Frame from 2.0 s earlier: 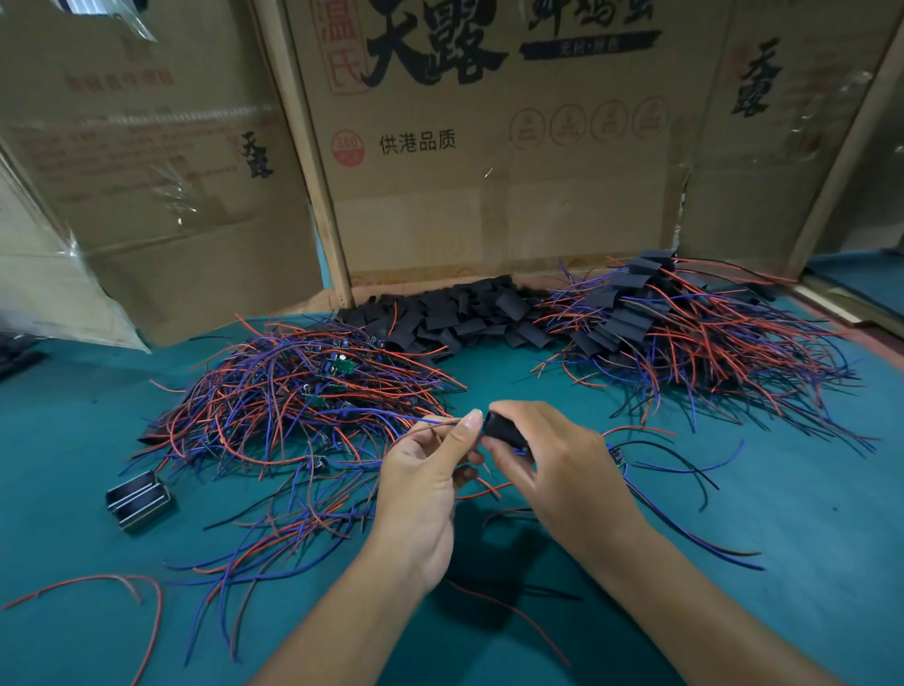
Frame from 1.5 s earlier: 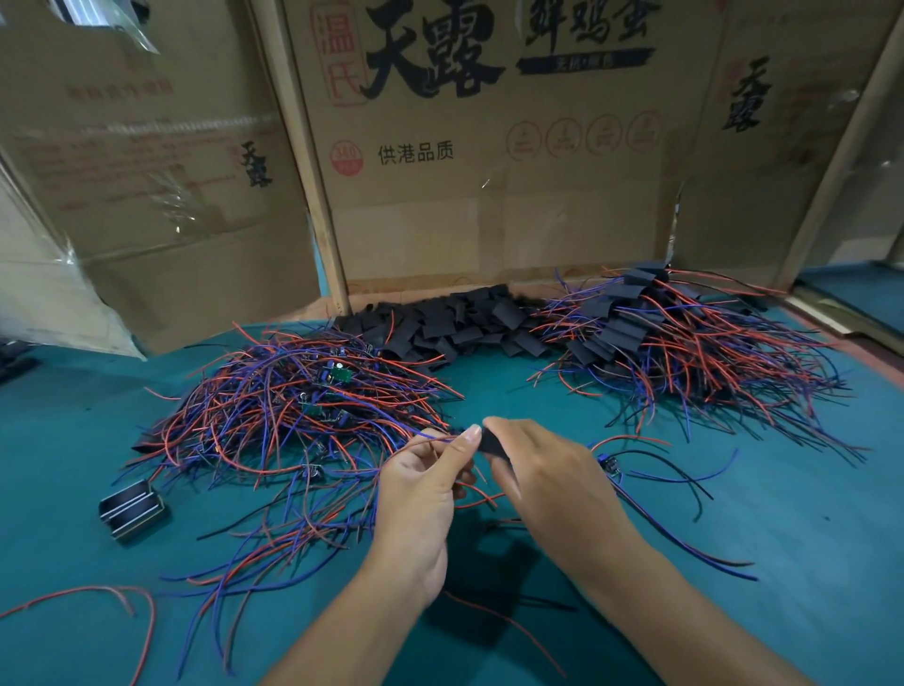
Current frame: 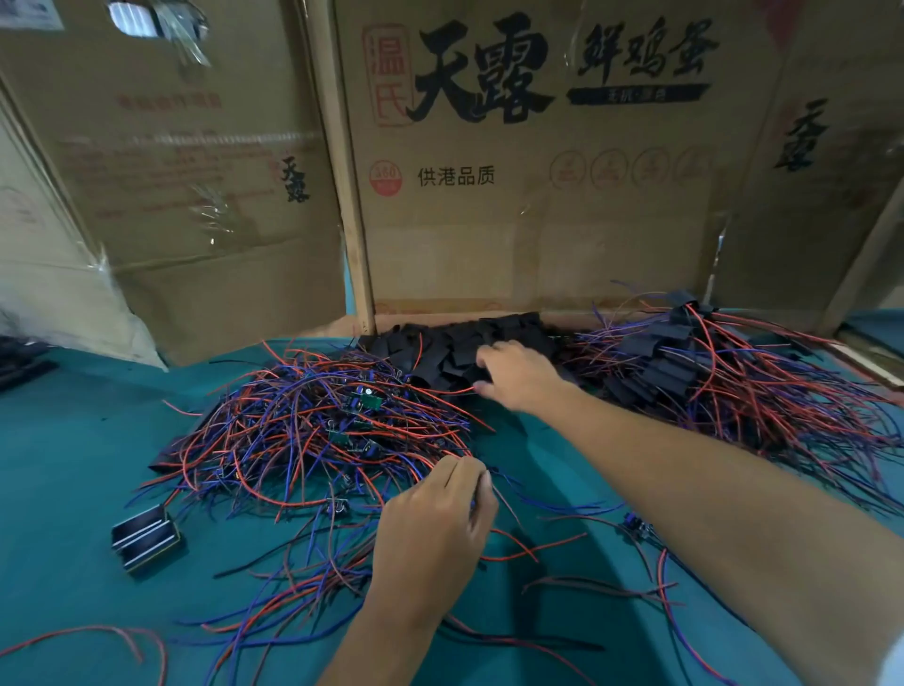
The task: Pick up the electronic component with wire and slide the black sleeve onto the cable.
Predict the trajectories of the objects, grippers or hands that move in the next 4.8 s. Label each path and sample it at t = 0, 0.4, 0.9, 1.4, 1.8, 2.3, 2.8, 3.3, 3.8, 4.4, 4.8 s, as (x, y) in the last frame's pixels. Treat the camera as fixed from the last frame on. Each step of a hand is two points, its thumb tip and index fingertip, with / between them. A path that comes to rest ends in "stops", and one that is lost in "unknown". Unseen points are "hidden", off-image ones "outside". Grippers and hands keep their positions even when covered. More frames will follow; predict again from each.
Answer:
black sleeve: hidden hidden (532, 514) (561, 505) (572, 491) (569, 483) (534, 531) (531, 550) (531, 541) (566, 493) (561, 493)
small circuit board with wires: (336, 508) (336, 508) (336, 508) (334, 506) (362, 450) (397, 369) (382, 398) (391, 405) (451, 430) (554, 490) (546, 492)
left hand: (485, 474)/(480, 490) (477, 469)/(474, 480) (559, 542)/(548, 475) (344, 513)/(344, 494) (369, 462)/(365, 451) (387, 354)/(411, 355) (365, 389)/(395, 377) (376, 396)/(408, 383) (439, 421)/(459, 413) (555, 492)/(543, 478) (540, 492)/(534, 488)
right hand: (476, 382)/(487, 361) (501, 356)/(509, 354) (539, 513)/(511, 531) (567, 477)/(515, 507) (580, 476)/(535, 485) (569, 484)/(554, 476) (536, 536)/(512, 524) (543, 551)/(498, 532) (540, 539)/(508, 527) (551, 515)/(554, 472) (551, 517)/(557, 467)

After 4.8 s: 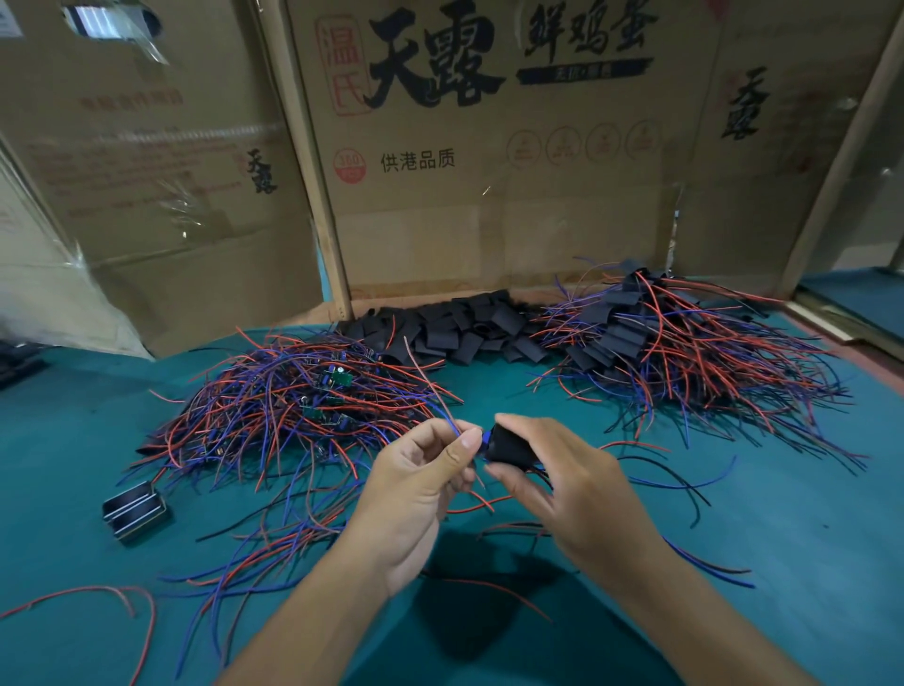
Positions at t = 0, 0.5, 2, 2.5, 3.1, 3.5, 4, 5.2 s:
black sleeve: (510, 447) (505, 452) (514, 452) (579, 296) (618, 273) (641, 278) stops
small circuit board with wires: (484, 440) (481, 447) (495, 441) (567, 292) (612, 272) hidden hidden hidden
black sleeve: hidden hidden hidden hidden hidden hidden (446, 416) (518, 454)
left hand: (478, 441)/(478, 439) (483, 442)/(473, 449) (487, 440)/(492, 454) (470, 450)/(470, 455) (441, 432)/(439, 451) (426, 431)/(426, 451) (466, 446)/(425, 391) (351, 380)/(337, 364)
right hand: (492, 464)/(501, 421) (491, 463)/(497, 427) (491, 454)/(492, 434) (562, 295)/(562, 287) (633, 254)/(635, 248) (498, 352)/(499, 337) (454, 416)/(486, 437) (511, 446)/(494, 444)

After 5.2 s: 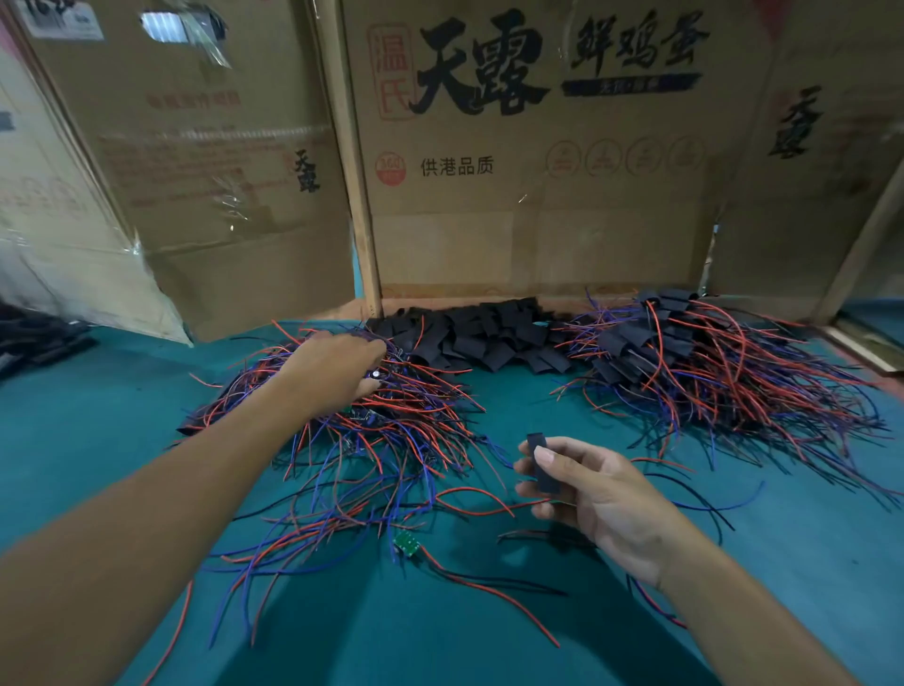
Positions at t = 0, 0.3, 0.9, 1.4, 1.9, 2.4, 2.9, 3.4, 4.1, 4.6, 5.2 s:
black sleeve: (542, 463) (549, 458) (546, 456) (578, 428) (572, 434) (587, 421) (555, 440) (535, 456) (544, 456) (538, 466) (596, 388)
small circuit board with wires: hidden (372, 344) (367, 369) (389, 399) (386, 394) (396, 400) (422, 418) (489, 454) (512, 450) (515, 459) (589, 388)
left hand: (381, 378)/(368, 362) (382, 360)/(379, 334) (385, 386)/(375, 362) (408, 411)/(420, 384) (401, 408)/(412, 379) (409, 414)/(424, 386) (435, 437)/(452, 404) (510, 471)/(502, 449) (498, 460)/(501, 463) (501, 459)/(511, 461) (476, 443)/(475, 432)
right hand: (537, 455)/(519, 451) (543, 454)/(525, 446) (540, 456)/(528, 445) (560, 451)/(563, 413) (548, 453)/(562, 417) (563, 435)/(578, 399) (544, 462)/(547, 419) (519, 478)/(518, 435) (522, 475)/(518, 430) (521, 471)/(506, 440) (580, 401)/(582, 387)

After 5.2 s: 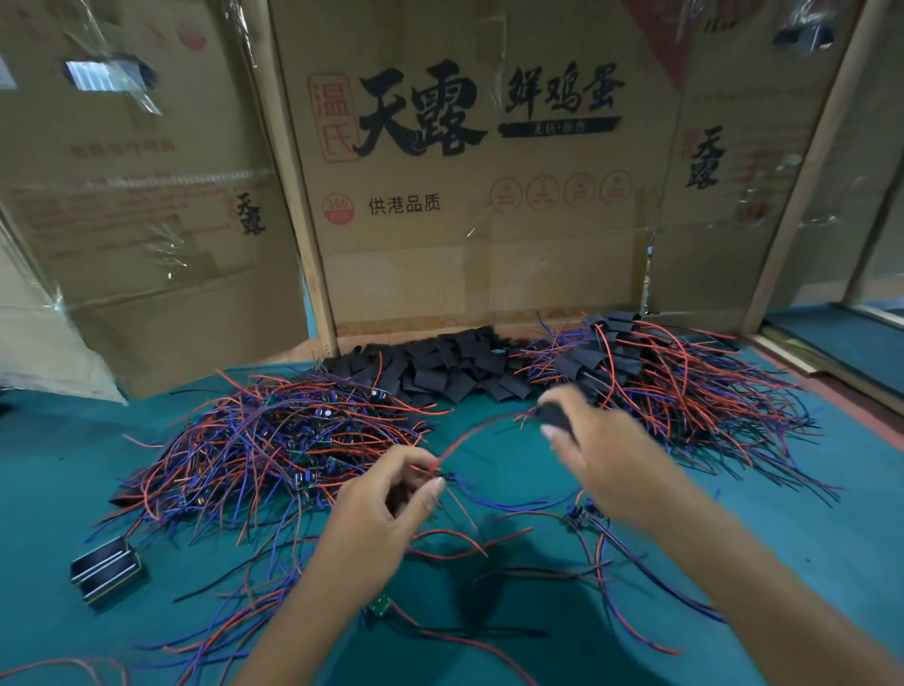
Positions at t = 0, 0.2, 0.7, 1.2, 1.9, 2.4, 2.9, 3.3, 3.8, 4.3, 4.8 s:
black sleeve: (555, 417) (599, 305) (611, 300) (623, 325) stops
small circuit board with wires: (549, 416) (597, 306) (613, 300) hidden hidden hidden hidden hidden hidden hidden hidden
black sleeve: hidden hidden hidden hidden (454, 357) (511, 481) (499, 491) (490, 517) (445, 566) (436, 573) (454, 535)
small circuit board with wires: hidden hidden (302, 477) (302, 477) (302, 477) (311, 486) (338, 427) (314, 426) (313, 429) (310, 428) (368, 443)
left hand: (443, 483)/(441, 472) (411, 482)/(409, 472) (397, 479)/(390, 494) (396, 488)/(381, 508) (378, 470)/(368, 491) (328, 482)/(320, 462) (353, 419)/(361, 415) (337, 414)/(343, 416) (330, 412)/(351, 410) (329, 412)/(344, 408) (389, 433)/(394, 432)
right hand: (542, 429)/(542, 415) (592, 312)/(602, 303) (614, 302)/(619, 309) (484, 377)/(496, 363) (443, 367)/(453, 346) (500, 510)/(502, 476) (485, 520)/(490, 483) (486, 551)/(477, 507) (436, 605)/(433, 553) (425, 616)/(428, 563) (436, 572)/(452, 533)

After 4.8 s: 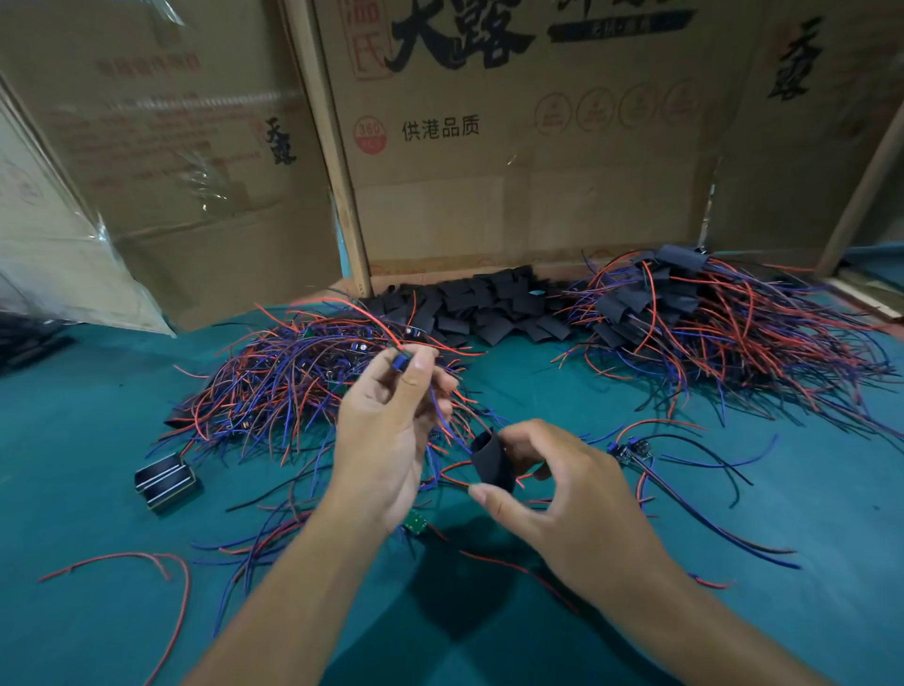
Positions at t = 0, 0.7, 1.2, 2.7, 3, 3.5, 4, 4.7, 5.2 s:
black sleeve: (492, 461) (540, 412) (536, 416) hidden (678, 243) stops
small circuit board with wires: (405, 364) (508, 402) (505, 411) hidden hidden hidden hidden hidden hidden
black sleeve: hidden hidden hidden hidden hidden (509, 313) (520, 443) (540, 425) (540, 427)
left hand: (427, 356)/(432, 357) (504, 400)/(498, 395) (504, 413)/(502, 411) (455, 434)/(433, 451) (441, 417)/(420, 443) (463, 414)/(440, 396) (526, 477)/(516, 395) (319, 330)/(306, 331) (314, 334)/(293, 336)
right hand: (474, 493)/(490, 458) (535, 438)/(537, 386) (531, 441)/(528, 385) (658, 222)/(661, 228) (541, 321)/(551, 312) (517, 316)/(524, 315) (519, 435)/(494, 451) (537, 421)/(516, 420) (533, 422)/(514, 426)

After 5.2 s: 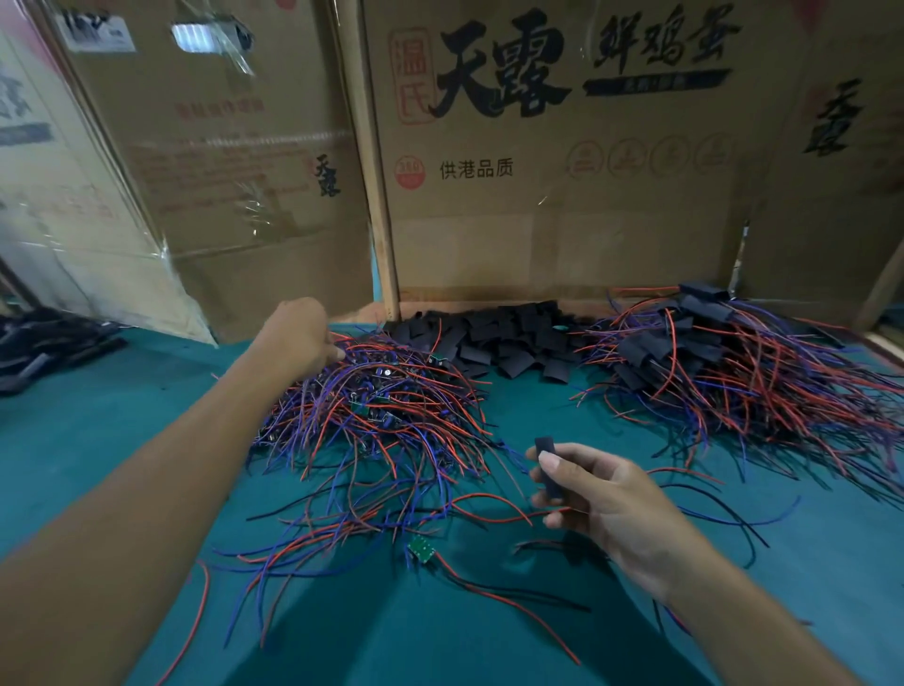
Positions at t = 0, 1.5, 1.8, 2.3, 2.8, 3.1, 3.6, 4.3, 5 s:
black sleeve: (551, 468) (531, 487) (511, 491) (521, 478) (533, 471) (536, 464) (549, 450) (557, 447) (547, 450)
small circuit board with wires: hidden (382, 367) (384, 367) (390, 372) (400, 377) (495, 414) (528, 412) (532, 427) (528, 440)
left hand: (343, 356)/(323, 357) (399, 381)/(382, 357) (402, 383)/(385, 356) (412, 389)/(395, 363) (426, 395)/(413, 369) (482, 438)/(515, 408) (519, 451)/(542, 410) (503, 438)/(515, 396) (513, 459)/(534, 418)
right hand: (544, 463)/(527, 464) (517, 515)/(517, 484) (496, 520)/(500, 487) (498, 500)/(516, 466) (510, 492)/(522, 463) (513, 484)/(524, 450) (526, 462)/(535, 437) (533, 456)/(535, 421) (538, 458)/(535, 426)

